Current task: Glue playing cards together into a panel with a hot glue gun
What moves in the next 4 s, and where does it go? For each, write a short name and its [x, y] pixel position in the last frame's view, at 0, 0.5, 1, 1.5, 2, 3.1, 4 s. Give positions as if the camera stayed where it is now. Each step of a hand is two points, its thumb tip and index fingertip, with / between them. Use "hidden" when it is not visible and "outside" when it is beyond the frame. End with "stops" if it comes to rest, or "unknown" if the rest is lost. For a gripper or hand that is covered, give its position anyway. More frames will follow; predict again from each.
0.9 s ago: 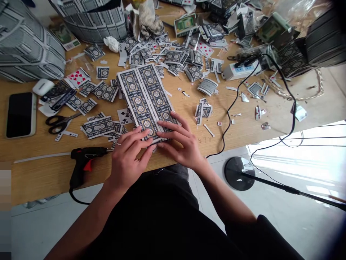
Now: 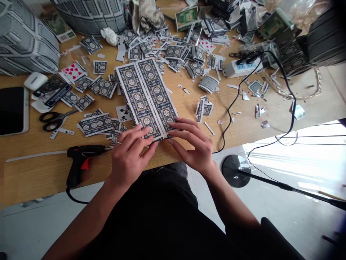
right hand: [170, 141]/[166, 134] [168, 149]/[161, 139] [179, 143]/[181, 141] [176, 158]/[181, 153] [178, 160]/[188, 154] [176, 171]/[169, 139] [176, 166]/[176, 131]

